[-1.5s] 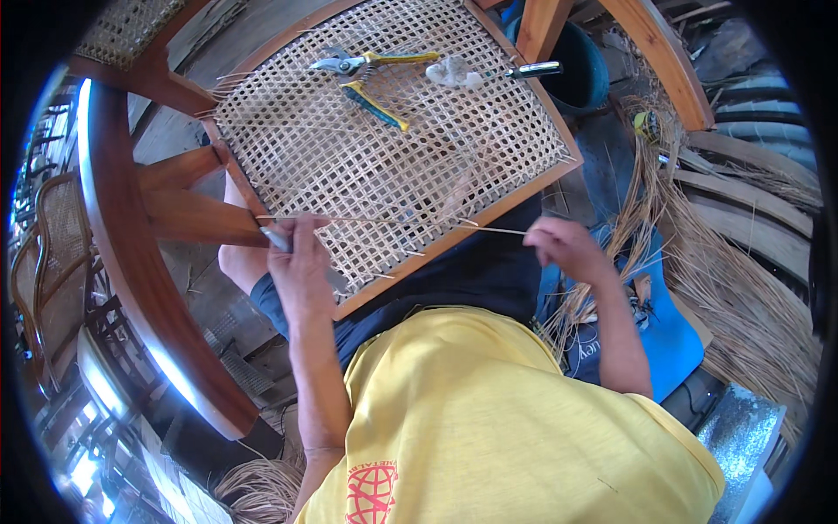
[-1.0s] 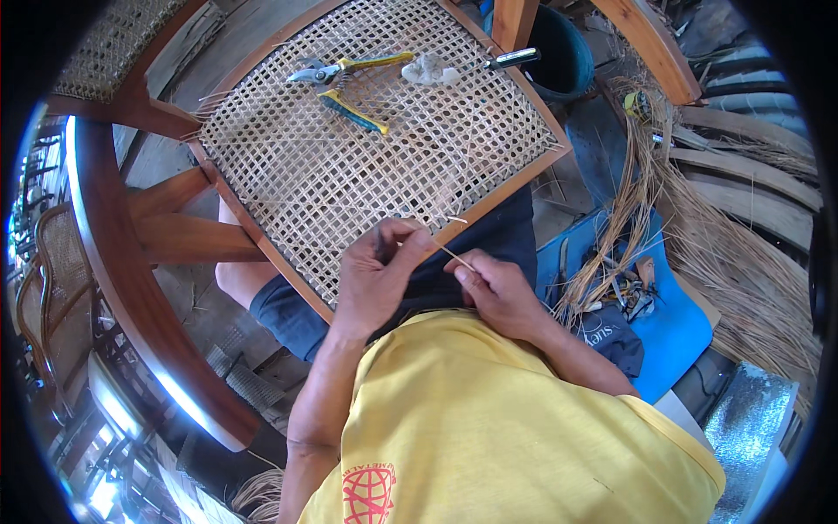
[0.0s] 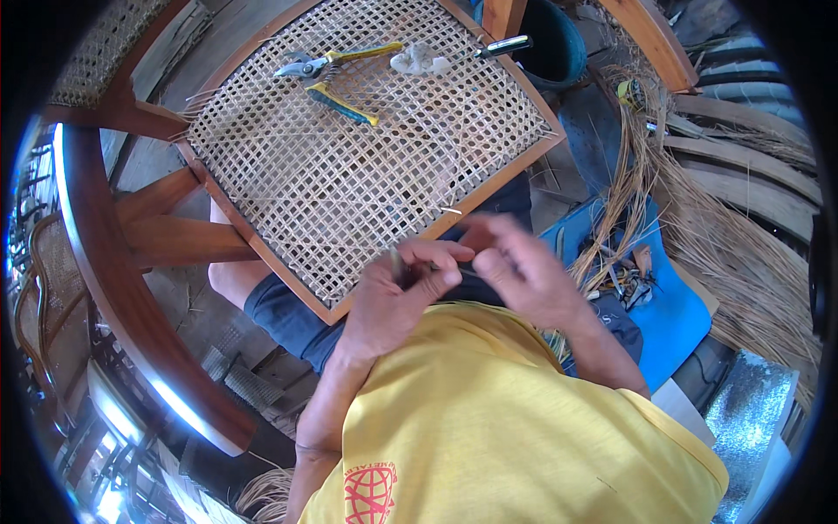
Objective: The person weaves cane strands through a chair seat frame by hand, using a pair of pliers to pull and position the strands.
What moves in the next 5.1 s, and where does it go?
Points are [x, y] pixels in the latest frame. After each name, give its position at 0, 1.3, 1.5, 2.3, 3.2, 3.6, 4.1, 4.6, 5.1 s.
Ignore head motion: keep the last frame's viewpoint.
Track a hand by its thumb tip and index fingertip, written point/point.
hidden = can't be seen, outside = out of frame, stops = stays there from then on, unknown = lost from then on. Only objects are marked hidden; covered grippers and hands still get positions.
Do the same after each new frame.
thin cane strand: [467, 271] [458, 218] [454, 231] [449, 198] [438, 203] [450, 196] [507, 154] [458, 197] [448, 198]
small metal weaving tool: [397, 265] [361, 223] [414, 224] hidden hidden hidden hidden [390, 212] [432, 214]
left hand: [440, 265]/[439, 259] [389, 222]/[384, 227] [442, 234]/[432, 237] [420, 220]/[411, 221] [427, 217]/[416, 218] [424, 219]/[419, 209] [424, 213]/[413, 217] [413, 225]/[393, 226] [441, 213]/[428, 218]
right hand: [489, 251]/[482, 235] [517, 198]/[524, 176] [470, 239]/[463, 226] [463, 196]/[468, 192] [451, 191]/[458, 187] [460, 186]/[462, 182] [450, 196]/[452, 189] [477, 197]/[473, 187] [472, 190]/[476, 187]

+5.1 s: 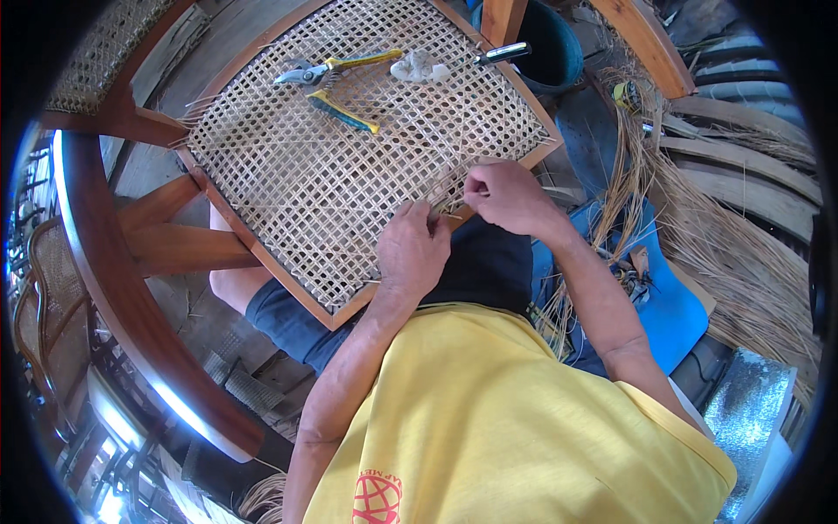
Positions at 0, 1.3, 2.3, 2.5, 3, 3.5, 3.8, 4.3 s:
thin cane strand: [448, 204] [342, 208] [365, 209] [378, 207] [360, 204] [366, 207] [357, 207] [349, 206]
small metal weaving tool: [432, 220] [237, 204] [266, 314] [279, 313] [288, 318] [272, 297] [281, 297] [279, 294]
left hand: [441, 219]/[428, 224] [258, 203]/[251, 208] [281, 299]/[283, 308] [292, 293]/[292, 295] [301, 297]/[298, 304] [286, 283]/[283, 294] [298, 282]/[293, 294] [300, 280]/[290, 289]
right hand: [472, 196]/[476, 193] [354, 209]/[359, 205] [266, 207]/[264, 200] [266, 204]/[267, 199] [266, 197]/[271, 192] [262, 198]/[268, 193] [262, 199]/[263, 191] [260, 202]/[260, 194]

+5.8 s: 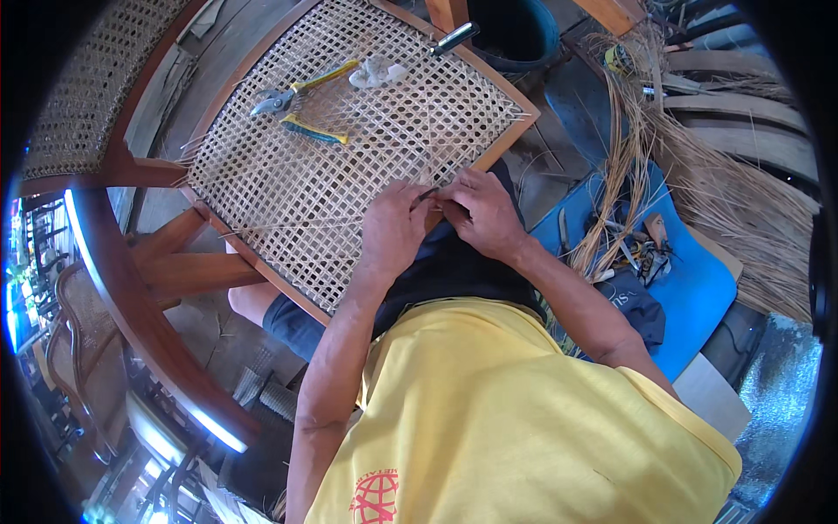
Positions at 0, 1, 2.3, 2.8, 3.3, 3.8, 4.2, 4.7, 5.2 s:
small metal weaving tool: [427, 195] [418, 182] [399, 202] [381, 210] [363, 217] [346, 225] [291, 233] [273, 247] [271, 255]
awl with black and yellow handle: [454, 39] [454, 39] [454, 39] [438, 51] [457, 40] stops
left hand: [428, 204]/[428, 194] [432, 195]/[422, 194] [420, 207]/[395, 209] [424, 205]/[391, 217] [417, 206]/[389, 215] [369, 219]/[358, 213] [315, 235]/[299, 220] [295, 238]/[274, 236] [294, 242]/[275, 242]
right hand: [445, 208]/[442, 195] [467, 189]/[467, 182] [443, 200]/[444, 193] [447, 49]/[442, 44] [487, 40]/[498, 33] [655, 258]/[656, 263] [676, 283]/[677, 283] [638, 266]/[638, 273] [643, 272]/[646, 275]

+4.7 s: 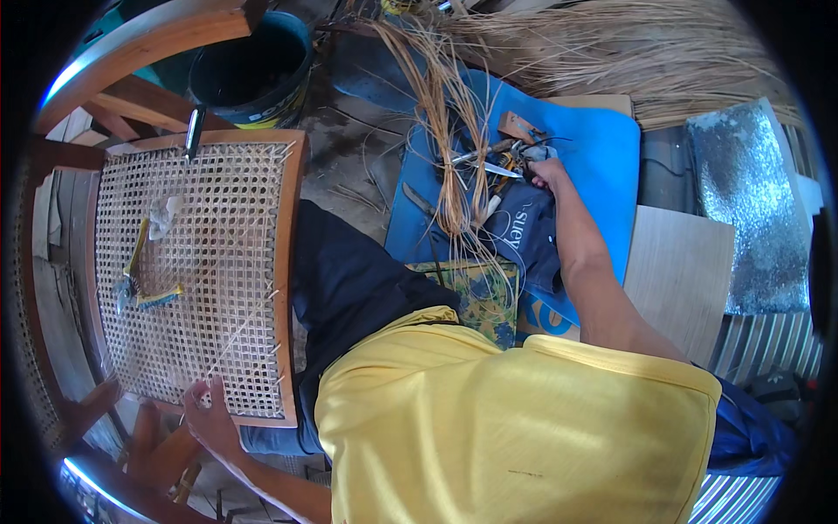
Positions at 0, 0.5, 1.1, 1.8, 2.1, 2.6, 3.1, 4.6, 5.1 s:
small metal weaving tool: [206, 397] [208, 403] [209, 406] [228, 409] [242, 421] [244, 416] [249, 407] [241, 401] [242, 416]
small pointed peg: hidden hidden [550, 175] [411, 175] [364, 229] [304, 265] [286, 269] [280, 276] hidden
left hand: [213, 380]/[202, 387] [214, 384]/[205, 390] [212, 389]/[204, 395] [231, 389]/[223, 395] [243, 399]/[240, 403] [243, 393]/[239, 396] [250, 385]/[244, 388] [242, 380]/[236, 382] [236, 393]/[231, 395]
right hand: [527, 166]/[532, 173] [536, 168]/[541, 168] [548, 168]/[548, 166] [428, 167]/[410, 165] [363, 195]/[358, 200] [305, 259]/[302, 256] [284, 263]/[287, 257] [288, 272]/[288, 269] [287, 272]/[285, 266]

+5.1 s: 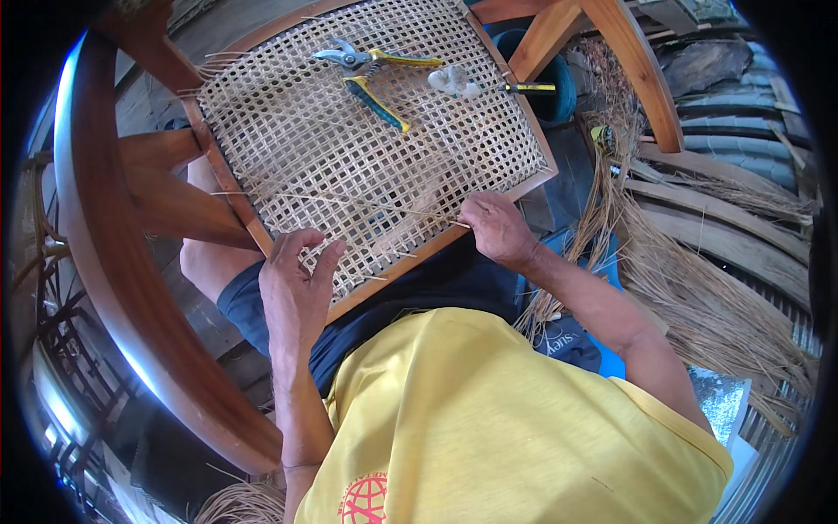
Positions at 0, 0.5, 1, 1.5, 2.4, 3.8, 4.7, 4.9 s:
thin cane strand: [347, 202] [347, 202] [338, 202] [344, 206] [348, 203] [446, 212] [449, 211] [428, 211]
small metal weaving tool: [305, 266] [306, 281] [411, 246] hidden hidden hidden hidden hidden
left hand: [337, 244]/[319, 239] [333, 265]/[317, 257] [425, 242]/[409, 229] [468, 236]/[466, 201] [349, 289]/[347, 270] [406, 221]/[398, 223] [430, 216]/[411, 220] [417, 216]/[392, 222]
right hand: [465, 222]/[471, 218] [475, 191]/[478, 186] [467, 219]/[472, 215] [470, 237]/[460, 214] [413, 215]/[415, 196] [491, 200]/[487, 199] [474, 207]/[475, 198] [451, 202]/[445, 185]

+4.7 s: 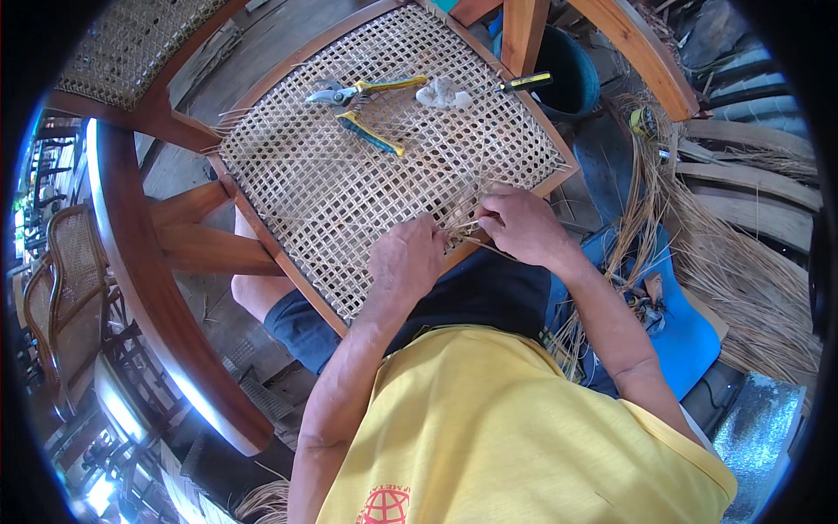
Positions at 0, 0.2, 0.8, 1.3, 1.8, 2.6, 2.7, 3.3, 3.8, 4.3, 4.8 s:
thin cane strand: [462, 225] [428, 231] [445, 231] [432, 244] [440, 239] [442, 229] [439, 230] [427, 220] [408, 227] [394, 208] [429, 230]
left hand: [441, 234]/[425, 239] [415, 237]/[396, 245] [418, 232]/[410, 236] [423, 225]/[416, 235] [424, 230]/[419, 232] [437, 229]/[419, 235] [431, 229]/[411, 238] [392, 207]/[373, 219] [387, 212]/[371, 223] [371, 228]/[362, 234] [409, 232]/[394, 236]
right hand: [487, 218]/[489, 209] [450, 219]/[446, 202] [470, 219]/[475, 218] [446, 233]/[460, 225] [457, 225]/[464, 222] [456, 232]/[458, 219] [457, 233]/[458, 222] [422, 210]/[422, 214] [433, 223]/[434, 214] [431, 213]/[434, 213] [441, 217]/[458, 216]

